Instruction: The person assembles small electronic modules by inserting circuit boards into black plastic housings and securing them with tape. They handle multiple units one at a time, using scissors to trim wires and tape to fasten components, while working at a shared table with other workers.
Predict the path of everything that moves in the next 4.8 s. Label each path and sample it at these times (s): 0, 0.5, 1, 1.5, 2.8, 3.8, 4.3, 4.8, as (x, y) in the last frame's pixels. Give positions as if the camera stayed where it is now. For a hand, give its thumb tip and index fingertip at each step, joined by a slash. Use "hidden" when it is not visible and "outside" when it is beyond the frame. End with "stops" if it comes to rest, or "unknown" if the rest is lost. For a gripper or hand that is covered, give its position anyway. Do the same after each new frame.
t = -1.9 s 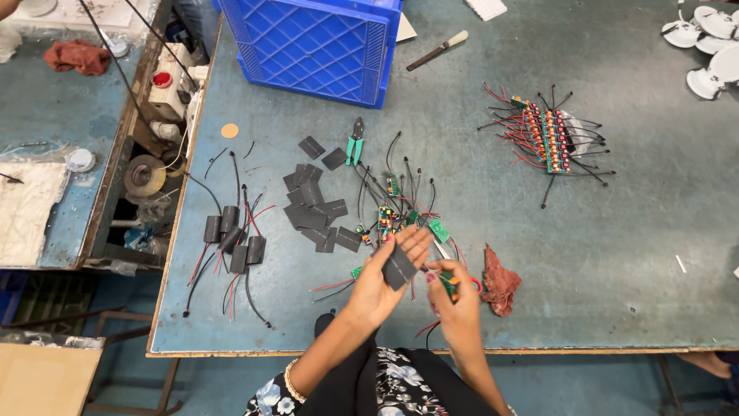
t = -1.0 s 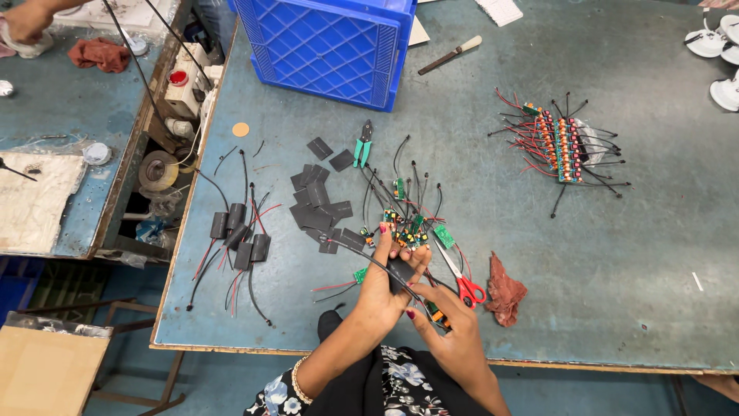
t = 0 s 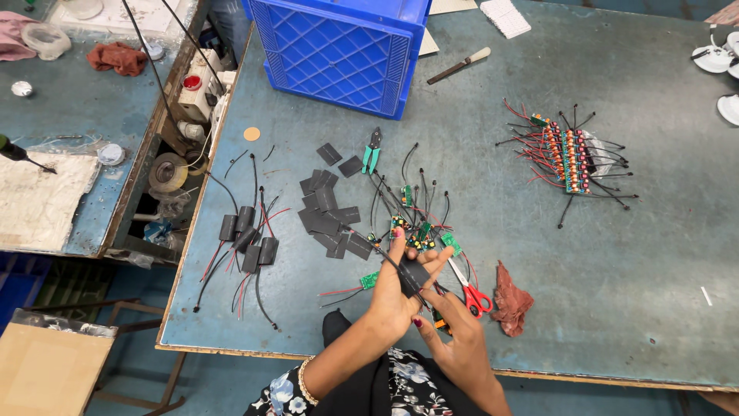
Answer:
black plastic sleeve: (412, 276) (421, 286) (419, 287) (381, 269) (384, 265) (393, 275) stops
green circuit board with wires: (440, 319) (444, 316) (427, 321) (448, 332) (450, 328) (423, 306) (418, 303) (412, 302)
left hand: (394, 235)/(408, 259) (410, 247)/(426, 267) (399, 241)/(417, 260) (349, 217)/(369, 239) (353, 218)/(373, 241) (370, 226)/(383, 253) stops
right hand: (414, 320)/(423, 294) (423, 305)/(423, 304) (416, 316)/(413, 321) (457, 329)/(424, 308) (438, 336)/(448, 304) (409, 308)/(416, 294) stops

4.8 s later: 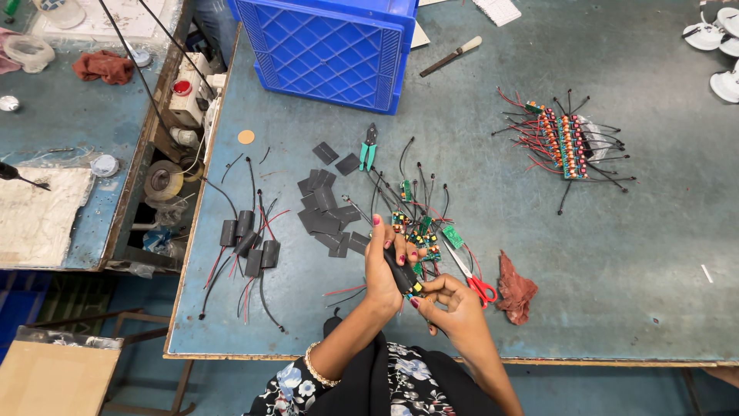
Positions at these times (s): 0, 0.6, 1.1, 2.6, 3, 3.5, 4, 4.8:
black plastic sleeve: (401, 273) (399, 271) (395, 266) (393, 272) (394, 270) (395, 269) (395, 263) (399, 250)
left hand: (370, 220)/(386, 246) (374, 221)/(394, 249) (366, 219)/(386, 248) (375, 225)/(383, 251) (375, 225)/(384, 249) (377, 228)/(386, 249) (380, 229)/(390, 244) (398, 276)/(391, 256)
right hand: (418, 302)/(420, 290) (413, 305)/(413, 297) (415, 306)/(415, 287) (408, 301)/(408, 287) (408, 296)/(418, 278) (405, 295)/(413, 278) (407, 289)/(403, 272) (415, 282)/(416, 266)

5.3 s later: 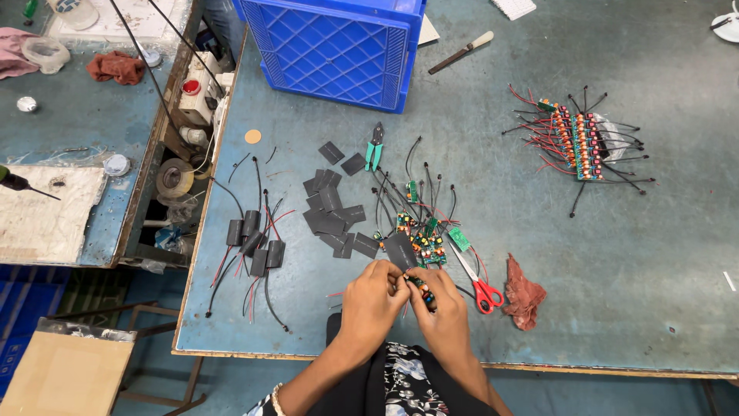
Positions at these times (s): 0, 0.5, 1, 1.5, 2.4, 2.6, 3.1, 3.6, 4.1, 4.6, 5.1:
black plastic sleeve: (401, 251) (397, 256) (401, 246) (384, 268) (385, 273) (389, 274) (389, 275) (391, 273) (386, 264) (401, 256) (384, 255)
green circuit board with wires: (421, 290) (420, 288) (423, 276) (402, 286) (402, 296) (411, 293) (410, 294) (413, 291) (421, 294) (432, 291) (422, 291)
left hand: (403, 281)/(395, 277) (402, 285)/(394, 276) (410, 293)/(405, 283) (379, 232)/(380, 252) (382, 229)/(384, 258) (381, 233)/(384, 259) (377, 231)/(387, 264) (379, 234)/(391, 264) (392, 247)/(400, 267) (408, 241)/(420, 238) (398, 237)/(403, 240)
right hand: (409, 286)/(411, 271) (409, 287)/(416, 268) (416, 276)/(418, 256) (397, 296)/(410, 270) (409, 310)/(404, 283) (413, 306)/(413, 278) (414, 308)/(411, 280) (414, 303)/(416, 278) (417, 306)/(423, 277) (433, 299)/(428, 269) (421, 302)/(428, 276)

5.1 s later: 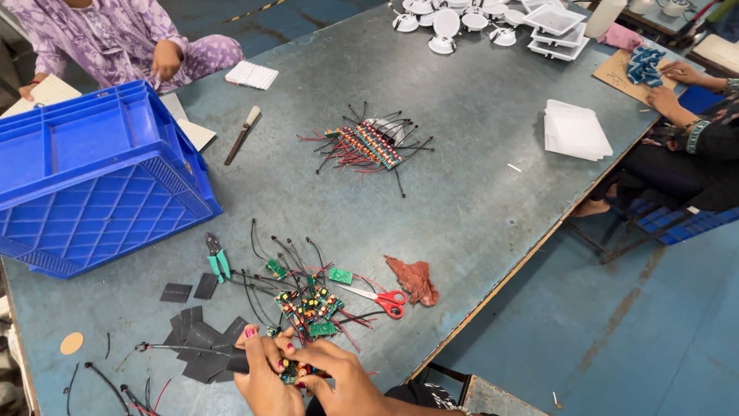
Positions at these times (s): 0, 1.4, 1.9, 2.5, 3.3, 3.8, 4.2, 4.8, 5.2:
black plastic sleeve: (249, 363) (292, 345) (291, 348) (282, 333) (278, 327) (278, 327) (265, 371) (273, 372) (266, 378)
green circuit board with wires: (294, 370) (332, 353) (329, 350) (328, 346) (314, 348) (315, 343) (296, 373) (300, 373) (291, 391)
left hand: (252, 336)/(261, 334) (286, 351)/(263, 336) (297, 360)/(270, 334) (302, 359)/(288, 350) (294, 356)/(281, 358) (286, 350)/(273, 344) (243, 331)/(254, 358) (252, 333)/(267, 361) (253, 336)/(262, 372)
right hand: (301, 380)/(291, 352) (341, 350)/(319, 339) (335, 354)/(318, 339) (326, 357)/(313, 329) (312, 360)/(305, 328) (312, 355)/(308, 326) (298, 389)/(294, 360) (303, 386)/(294, 353) (308, 394)/(296, 361)

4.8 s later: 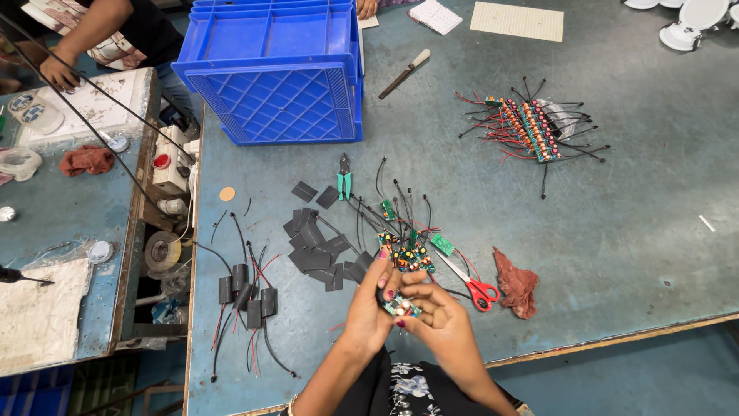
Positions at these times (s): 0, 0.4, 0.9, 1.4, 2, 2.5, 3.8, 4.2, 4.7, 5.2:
black plastic sleeve: (382, 294) (377, 296) (376, 285) (378, 290) (377, 279) (374, 271) (390, 265) (376, 274) (369, 292) (374, 292)
green circuit board with wires: (401, 307) (392, 317) (393, 310) (393, 309) (403, 314) (401, 320) (414, 298) (403, 302) (386, 319) (391, 316)
left hand: (378, 253)/(381, 283) (379, 256)/(376, 289) (367, 261)/(393, 288) (369, 248)/(373, 283) (369, 254)/(390, 260) (392, 262)/(401, 285) (396, 295)/(387, 288) (363, 268)/(366, 258) (355, 251)/(365, 273) (360, 254)/(375, 278)
right hand: (401, 319)/(402, 288) (404, 329)/(402, 295) (411, 319)/(403, 298) (404, 324)/(401, 306) (414, 310)/(404, 306) (413, 317)/(411, 313) (413, 308)/(415, 295) (413, 306)/(407, 300) (401, 331)/(401, 307) (408, 327)/(406, 303)

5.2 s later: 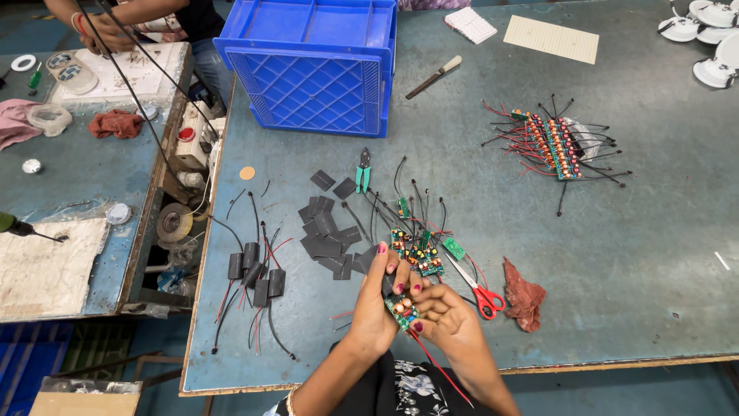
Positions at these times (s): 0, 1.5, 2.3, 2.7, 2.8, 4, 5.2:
black plastic sleeve: (389, 285) (382, 272) (393, 270) (385, 272) (390, 269) (378, 289) (380, 275)
green circuit board with wires: (403, 311) (405, 320) (403, 330) (407, 322) (407, 311) (392, 319) (403, 309)
left hand: (379, 246)/(390, 272) (401, 260)/(405, 290) (408, 262)/(402, 298) (400, 266)/(416, 275) (399, 267)/(412, 262) (369, 244)/(372, 273) (388, 256)/(392, 283)
right hand: (418, 324)/(417, 301) (403, 323)/(397, 325) (407, 344)/(411, 340) (416, 329)/(406, 319) (411, 324)/(405, 311) (404, 323)/(398, 323) (399, 322)/(399, 301)

